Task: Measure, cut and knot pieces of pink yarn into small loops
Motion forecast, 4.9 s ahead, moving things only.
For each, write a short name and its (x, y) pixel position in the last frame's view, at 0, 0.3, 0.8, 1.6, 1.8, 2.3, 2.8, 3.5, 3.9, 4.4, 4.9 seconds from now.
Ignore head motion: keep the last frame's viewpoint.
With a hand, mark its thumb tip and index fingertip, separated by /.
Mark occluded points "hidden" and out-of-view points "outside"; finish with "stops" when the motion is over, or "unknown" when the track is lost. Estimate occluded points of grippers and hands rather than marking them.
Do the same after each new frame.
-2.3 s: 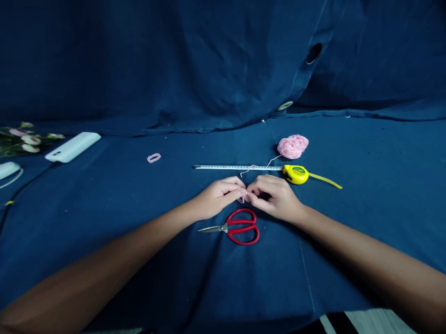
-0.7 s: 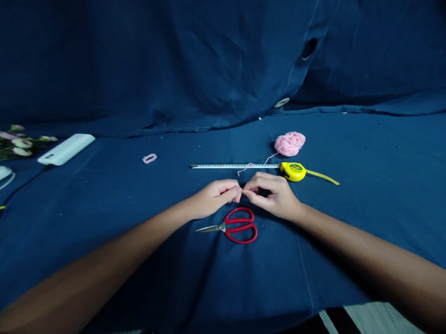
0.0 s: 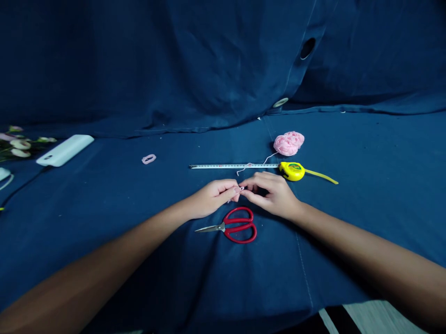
short strand of pink yarn: (240, 190) (240, 191) (242, 189) (239, 184) (242, 184) (240, 186) (232, 178) (239, 187) (241, 187) (243, 186) (241, 181)
left hand: (241, 189)/(235, 202) (241, 189)/(235, 202) (240, 189)/(236, 200) (232, 176)/(235, 193) (237, 185)/(237, 191) (234, 181)/(233, 192) (232, 175)/(233, 184) (237, 187)/(236, 196) (237, 186)/(236, 195) (238, 186)/(235, 192) (235, 181)/(238, 186)
right hand: (244, 195)/(240, 189) (243, 197)/(238, 189) (248, 190)/(248, 193) (252, 183)/(252, 186) (253, 183)/(254, 187) (250, 189)/(251, 191) (246, 192)/(243, 186) (244, 192)/(244, 193) (253, 187)/(254, 191) (252, 184)/(257, 191) (250, 181)/(252, 185)

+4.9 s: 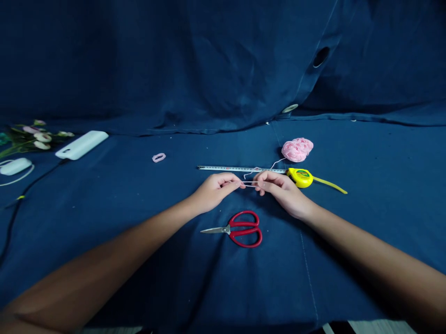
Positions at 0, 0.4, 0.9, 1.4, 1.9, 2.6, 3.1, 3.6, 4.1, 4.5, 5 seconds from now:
short strand of pink yarn: (249, 184) (247, 189) (250, 191) (249, 183) (243, 189) (245, 184) (248, 183) (256, 174) (255, 181) (253, 184) (248, 186)
left hand: (243, 183)/(245, 189) (242, 182)/(244, 190) (244, 189)/(245, 197) (244, 187)/(242, 197) (240, 187)/(230, 199) (244, 191)/(244, 199) (246, 196)/(239, 206) (243, 192)/(241, 202) (233, 174)/(236, 174) (251, 195)/(250, 189) (246, 187)/(252, 190)
right hand: (259, 185)/(260, 189) (261, 185)/(251, 187) (265, 185)/(253, 195) (262, 188)/(243, 176) (254, 198)/(240, 179) (251, 205)/(245, 171) (252, 204)/(248, 168) unknown

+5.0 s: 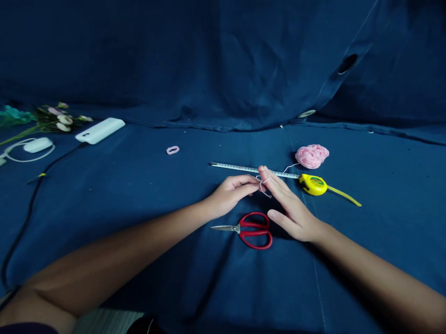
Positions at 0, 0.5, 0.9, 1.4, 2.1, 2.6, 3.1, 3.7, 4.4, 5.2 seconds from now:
short strand of pink yarn: (263, 186) (260, 194) (258, 199) (259, 195) (255, 192) (262, 191) (258, 194) (258, 194) (256, 195) (254, 192)
left hand: (261, 187)/(266, 190) (266, 200)/(266, 196) (266, 207)/(270, 192) (264, 197)/(268, 194) (259, 184)/(260, 191) (261, 192)/(265, 189) (259, 190)/(261, 186) (257, 191)/(262, 191) (254, 191)/(254, 195) (249, 187)/(246, 189)
right hand: (267, 214)/(263, 177) (269, 214)/(256, 186) (268, 213)/(252, 195) (266, 211)/(250, 198) (264, 209)/(248, 199) (273, 196)/(257, 192) (268, 201)/(253, 196) (267, 200)/(255, 200) (265, 203)/(255, 204) (265, 203)/(254, 204)

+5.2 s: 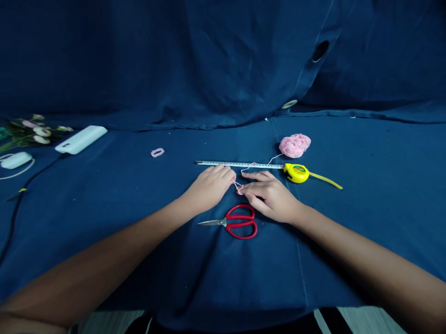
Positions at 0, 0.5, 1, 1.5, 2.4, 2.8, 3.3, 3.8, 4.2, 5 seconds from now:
left hand: (233, 182)/(231, 185) (231, 187)/(226, 194) (239, 184)/(230, 197) (238, 178)/(233, 192) (236, 172)/(230, 187) (236, 174)/(230, 189) (234, 172)/(228, 186) stops
right hand: (248, 197)/(239, 198) (248, 199)/(240, 201) (246, 206)/(236, 205) (248, 206)/(237, 202) (247, 200)/(241, 201) (249, 200)/(245, 203) (248, 202)/(237, 197) (248, 203)/(233, 193) (248, 202)/(231, 191) (251, 200)/(230, 189)

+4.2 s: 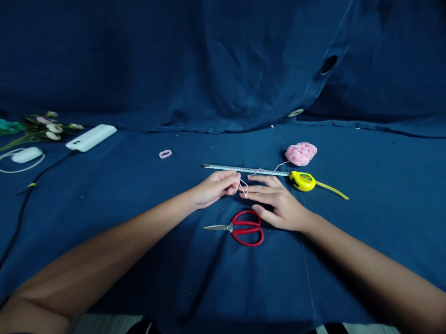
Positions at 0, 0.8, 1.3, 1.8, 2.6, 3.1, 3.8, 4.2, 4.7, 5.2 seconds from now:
short strand of pink yarn: (244, 187) (243, 186) (243, 187) (246, 185) (245, 185) (244, 185) (244, 185) (248, 191) (253, 195) (253, 196)
left hand: (242, 174)/(233, 188) (243, 176)/(234, 189) (241, 174)/(233, 188) (242, 176)/(235, 189) (241, 175)/(232, 188) (241, 174)/(232, 187) (241, 174)/(232, 187) (245, 182)/(236, 194) (249, 192)/(240, 204) (250, 186)/(245, 201)
right hand: (256, 206)/(240, 195) (259, 205)/(239, 193) (258, 203)/(239, 193) (253, 206)/(247, 204) (253, 205)/(242, 194) (254, 204)/(240, 193) (254, 206)/(240, 193) (255, 206)/(256, 209) (259, 201)/(268, 211) (260, 215)/(272, 212)

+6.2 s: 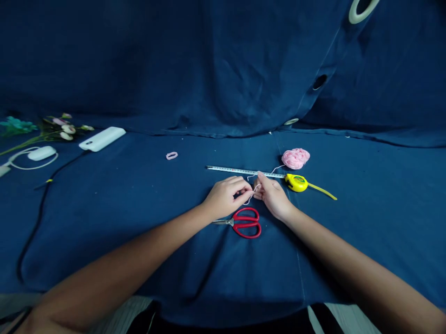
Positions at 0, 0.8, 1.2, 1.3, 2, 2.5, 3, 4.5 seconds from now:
right hand: (259, 173)/(262, 192) (267, 176)/(266, 195) (271, 180)/(269, 195) (268, 180)/(269, 195) (260, 182)/(257, 188) (257, 183)/(250, 183) (259, 183)/(253, 183) (268, 177)/(262, 178)

